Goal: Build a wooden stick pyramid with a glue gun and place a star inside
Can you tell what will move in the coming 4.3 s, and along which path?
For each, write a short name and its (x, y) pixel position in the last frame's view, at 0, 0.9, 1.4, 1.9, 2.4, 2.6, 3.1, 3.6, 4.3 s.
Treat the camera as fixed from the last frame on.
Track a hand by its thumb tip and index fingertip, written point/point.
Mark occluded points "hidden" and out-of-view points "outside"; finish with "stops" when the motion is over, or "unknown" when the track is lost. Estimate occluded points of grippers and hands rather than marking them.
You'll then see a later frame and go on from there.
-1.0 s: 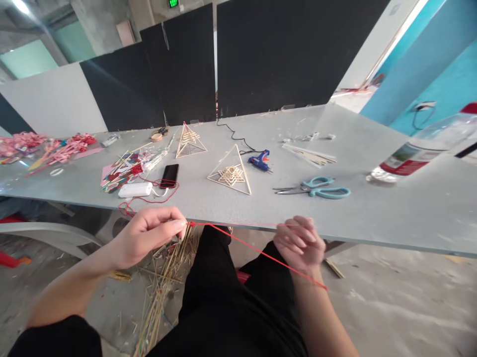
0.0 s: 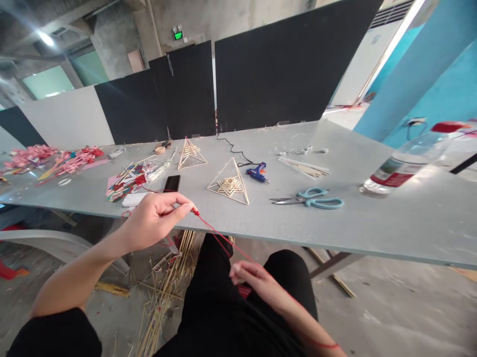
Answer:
red string: (209, 226) (213, 224) (215, 228) (221, 239) (226, 239) (231, 238) (224, 239) (226, 239) (229, 236)
left hand: (190, 206)/(191, 217) (184, 191)/(185, 198) (186, 186)/(187, 195) (203, 197)/(201, 207) (211, 210)/(208, 221) (207, 211)/(207, 221) (202, 213)/(203, 221) (204, 213)/(210, 220) (199, 213)/(204, 199)

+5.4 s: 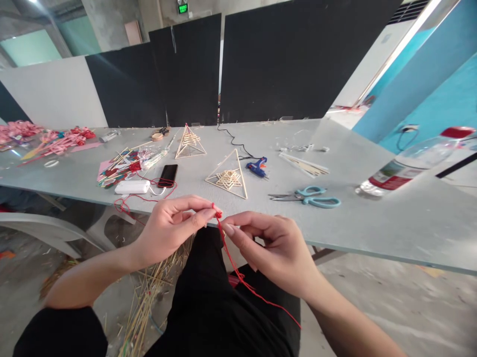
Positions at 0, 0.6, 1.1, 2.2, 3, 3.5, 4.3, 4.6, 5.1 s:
red string: (223, 238) (224, 246) (230, 242) (217, 238) (222, 234) (222, 235) (220, 230) (219, 228) (205, 227)
left hand: (216, 214)/(222, 216) (216, 213)/(219, 212) (212, 207)/(215, 211) (212, 209)/(214, 215) (207, 205)/(206, 213) (207, 206)/(206, 215) (197, 200)/(194, 206) (181, 187)/(177, 192) (177, 174)/(174, 180)
right hand: (223, 228)/(217, 236) (218, 233)/(210, 230) (227, 230)/(217, 226) (222, 227)/(216, 225) (224, 229)/(219, 223) (224, 229)/(219, 229) (229, 232)/(227, 232) (252, 234)/(253, 237) unknown

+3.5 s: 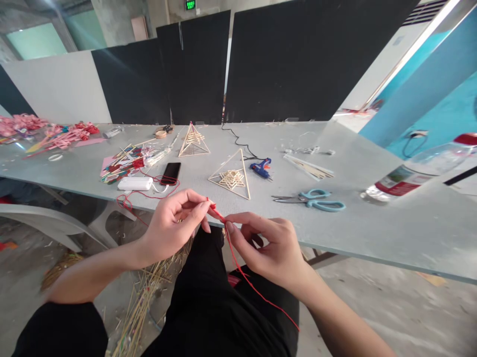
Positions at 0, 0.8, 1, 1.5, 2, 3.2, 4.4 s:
red string: (227, 234) (226, 229) (224, 227) (209, 225) (212, 223) (216, 219) (231, 236)
left hand: (213, 204)/(212, 213) (204, 197)/(200, 204) (188, 184)/(183, 189) (184, 171)/(180, 177) (198, 174)/(195, 180) (209, 183)/(205, 190) (213, 215)/(216, 210)
right hand: (230, 228)/(224, 227) (234, 231)/(233, 231) (257, 234)/(258, 237) unknown

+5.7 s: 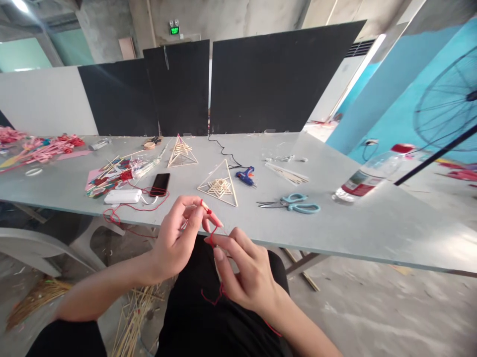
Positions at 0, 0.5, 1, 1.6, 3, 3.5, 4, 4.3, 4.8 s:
red string: (212, 236) (207, 259) (210, 261) (211, 265) (207, 291) (213, 272) (223, 282) (221, 296) (218, 280)
left hand: (202, 210)/(204, 210) (213, 207)/(212, 213) (211, 215)/(213, 215) (218, 224)/(221, 213) (196, 249)/(206, 234) (202, 229)/(214, 215) (223, 237)/(234, 224) (232, 255)/(243, 234) (180, 276)/(181, 269)
right hand: (220, 251)/(208, 243) (229, 250)/(225, 231) (232, 259)/(229, 273) (240, 253)/(233, 266) unknown

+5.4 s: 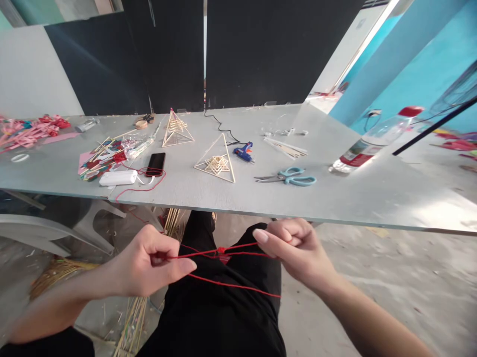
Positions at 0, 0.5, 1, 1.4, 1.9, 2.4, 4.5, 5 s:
red string: (221, 252) (216, 241) (228, 256) (266, 255) (266, 255) (272, 257) hidden hidden
left hand: (190, 264)/(158, 277) (183, 232)/(156, 248) (216, 250)/(220, 222) (257, 253)/(265, 260) (246, 261)/(262, 267) (240, 264)/(266, 269) unknown
right hand: (254, 237)/(295, 245) (263, 228)/(298, 250) (243, 233)/(282, 244) (265, 207)/(325, 216) (323, 215)/(414, 242) (333, 223)/(437, 257) unknown

